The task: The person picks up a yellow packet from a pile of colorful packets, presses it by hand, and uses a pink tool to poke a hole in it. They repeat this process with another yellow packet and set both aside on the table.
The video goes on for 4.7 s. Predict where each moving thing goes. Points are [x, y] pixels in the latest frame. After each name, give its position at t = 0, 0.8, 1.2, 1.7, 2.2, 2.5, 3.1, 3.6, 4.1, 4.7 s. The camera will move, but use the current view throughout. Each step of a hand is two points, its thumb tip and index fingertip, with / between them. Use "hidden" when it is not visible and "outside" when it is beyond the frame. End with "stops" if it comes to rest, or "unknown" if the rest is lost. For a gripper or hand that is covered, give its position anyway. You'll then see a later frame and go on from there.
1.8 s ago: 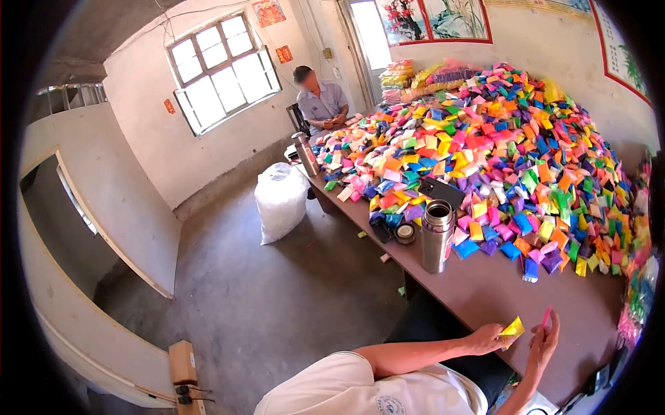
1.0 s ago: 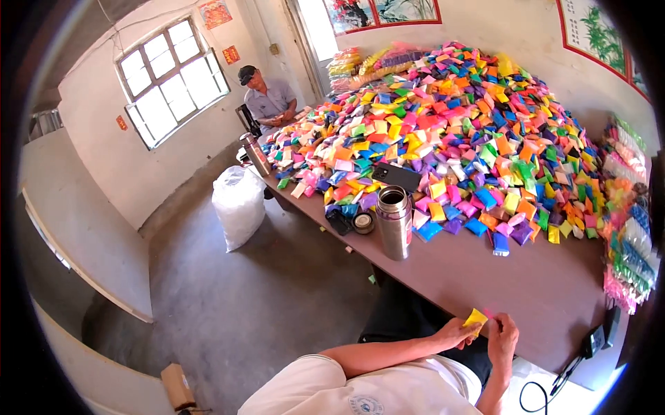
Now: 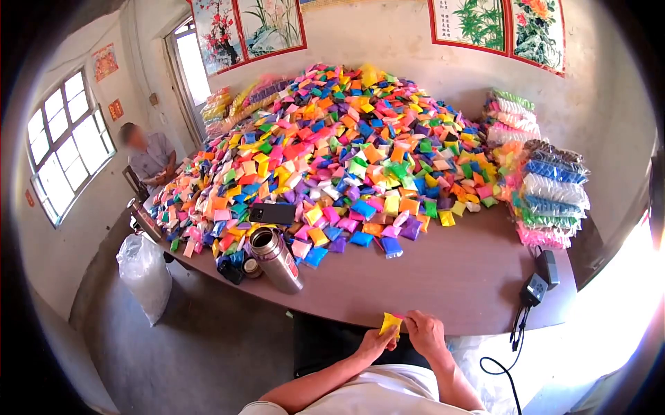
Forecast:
pink plastic tool: [400, 316] [394, 318] [393, 309] [390, 318] [386, 320] [390, 313] [392, 313] [403, 305] [399, 311] [381, 317]
left hand: [395, 326]/[395, 338] [395, 326]/[395, 338] [394, 326]/[393, 340] [394, 326]/[393, 341] [395, 327]/[394, 340] [394, 325]/[392, 340] [396, 331]/[390, 340] [381, 324]/[389, 339] stops
right hand: [408, 318]/[408, 319] [402, 319]/[403, 320] [405, 310]/[405, 310] [399, 314]/[400, 315] [398, 319]/[396, 318] [397, 311]/[399, 312] [385, 317]/[399, 313] [404, 312]/[402, 310] [407, 312]/[410, 310] [388, 317]/[388, 315]

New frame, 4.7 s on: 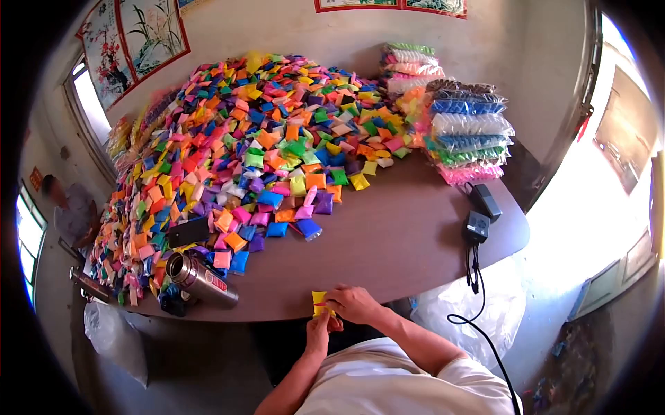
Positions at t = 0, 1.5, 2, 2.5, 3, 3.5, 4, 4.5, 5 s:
pink plastic tool: [321, 304] [324, 297] [321, 298] [314, 292] [321, 284] [329, 277] [337, 276] [327, 293] [329, 286]
right hand: [327, 302]/[328, 299] [327, 291]/[330, 289] [327, 295]/[330, 293] [320, 286]/[322, 285] [314, 293]/[329, 284] [333, 283]/[332, 279] [345, 278]/[348, 278] [334, 292]/[342, 291] [338, 285]/[343, 284]

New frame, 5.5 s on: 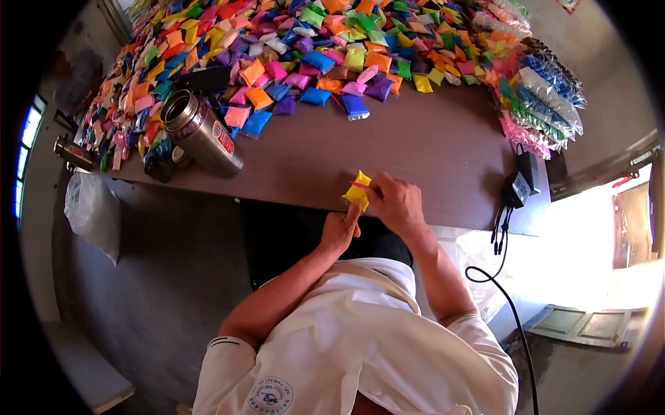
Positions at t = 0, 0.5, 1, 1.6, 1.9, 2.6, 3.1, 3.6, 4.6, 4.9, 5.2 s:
yellow packet: [357, 192] [352, 189] [360, 189] [354, 186] [347, 187] [361, 188] [355, 186] [326, 150] [301, 134] stops
pink plastic tool: [359, 186] [356, 180] [384, 184] [365, 191] [365, 189] [375, 175] [364, 180] [332, 140] [398, 99] [404, 98] [422, 97]
left hand: [359, 202]/[359, 228] [360, 200]/[361, 226] [357, 202]/[357, 226] [360, 201]/[356, 226] [349, 216]/[348, 201] [359, 200]/[360, 224] [360, 202]/[361, 226] [359, 203]/[356, 233] [409, 163]/[393, 176] [403, 168]/[400, 171] [406, 165]/[403, 170]
right hand: [371, 188]/[378, 187] [366, 178]/[372, 179] [391, 190]/[394, 189] [369, 193]/[375, 192] [371, 194]/[377, 196] [384, 178]/[388, 179] [363, 191]/[371, 180] [330, 149]/[336, 137] [394, 102]/[398, 111] [402, 98]/[403, 107] [419, 98]/[418, 100]

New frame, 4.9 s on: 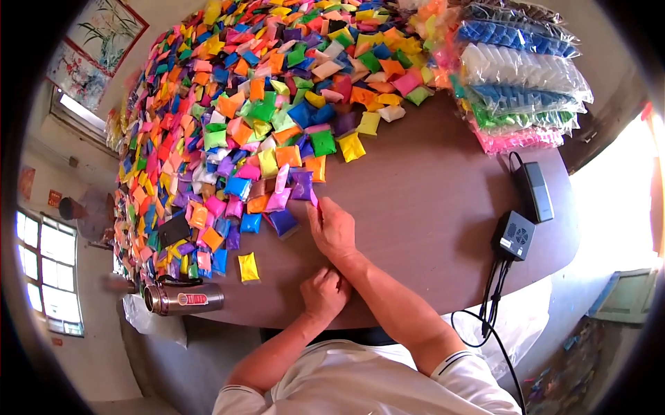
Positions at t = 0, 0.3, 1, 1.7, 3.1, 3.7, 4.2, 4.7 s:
yellow packet: [351, 147] [351, 147] [354, 148] [329, 265] [343, 268] [343, 263] [339, 269] [338, 270]
pink plastic tool: [315, 200] [338, 185] [370, 144] [339, 238] [335, 275] [340, 264] [358, 256] [343, 259]
left hand: [344, 275]/[338, 282] [345, 272]/[340, 281] [344, 271]/[335, 285] [315, 269]/[328, 271] [334, 280]/[330, 285] [340, 276]/[332, 283] [335, 279]/[329, 289] [336, 282]/[329, 290]
right hand: [309, 206]/[319, 211] [332, 190]/[335, 190] [366, 154]/[371, 152] [326, 263]/[323, 259] [343, 285]/[346, 283] [349, 271]/[355, 273] [371, 265]/[373, 262] [354, 262]/[360, 263]

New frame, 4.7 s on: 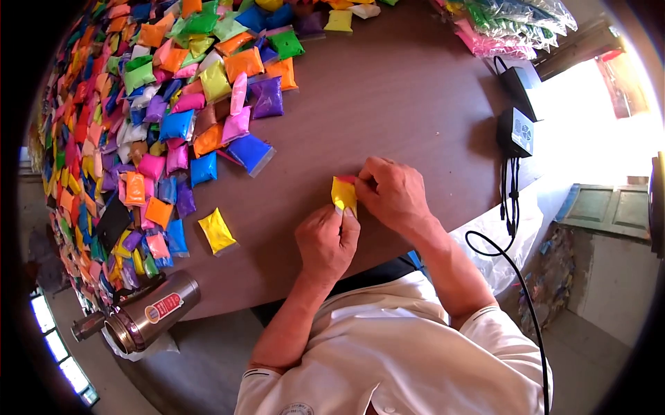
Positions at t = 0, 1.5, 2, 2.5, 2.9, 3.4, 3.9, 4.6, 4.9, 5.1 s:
yellow packet: [344, 195] [343, 199] [343, 198] [342, 194] [348, 195] [359, 192] [358, 196] [357, 192] stops
pink plastic tool: [348, 179] [360, 181] [360, 169] [345, 186] [374, 169] [377, 159] [394, 169] [354, 189] [363, 182] [359, 180]
left hand: [350, 211]/[342, 224] [344, 212]/[338, 224] [348, 212]/[341, 224] [351, 209]/[344, 221] [353, 212]/[345, 223] [363, 221]/[349, 229] [357, 212]/[346, 221] [350, 205]/[341, 207] stops
right hand: [364, 179]/[372, 179] [375, 191]/[381, 192] [372, 177]/[383, 180] [357, 189]/[370, 190] [362, 181]/[375, 174] [378, 179]/[373, 171] [402, 180]/[403, 179] [369, 192]/[377, 192] [376, 185]/[381, 184] [372, 182]/[382, 186]

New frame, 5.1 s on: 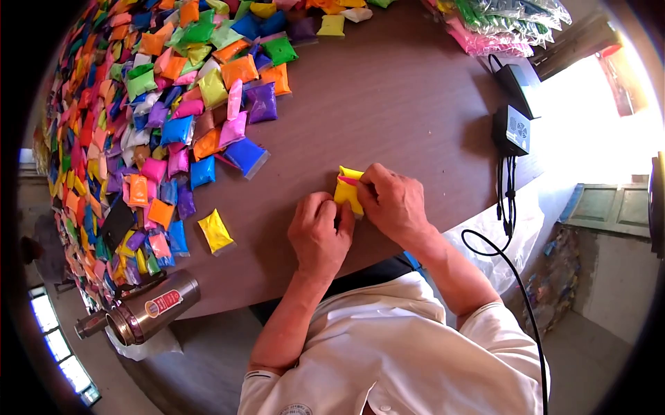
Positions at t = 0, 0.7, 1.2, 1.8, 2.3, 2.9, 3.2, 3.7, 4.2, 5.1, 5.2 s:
pink plastic tool: [349, 181] [339, 184] [333, 189] [340, 181] [341, 181] [339, 198] [336, 189] [337, 182] [336, 179] [362, 151] [362, 151]
left hand: [346, 206]/[335, 208] [342, 208]/[333, 213] [340, 210]/[333, 211] [340, 210]/[333, 214] [338, 214]/[332, 217] [340, 212]/[332, 216] [339, 212]/[332, 215] [340, 213]/[333, 217] [338, 210]/[330, 215] [337, 214]/[331, 219] [336, 216]/[329, 224]
right hand: [362, 183]/[373, 186] [355, 189]/[360, 186] [349, 187]/[356, 185] [356, 182]/[363, 183] [359, 186]/[364, 188] [354, 200]/[362, 200] [354, 190]/[364, 192] [355, 186]/[362, 186] [352, 182]/[358, 183] [355, 199]/[365, 195] [363, 193]/[366, 190]

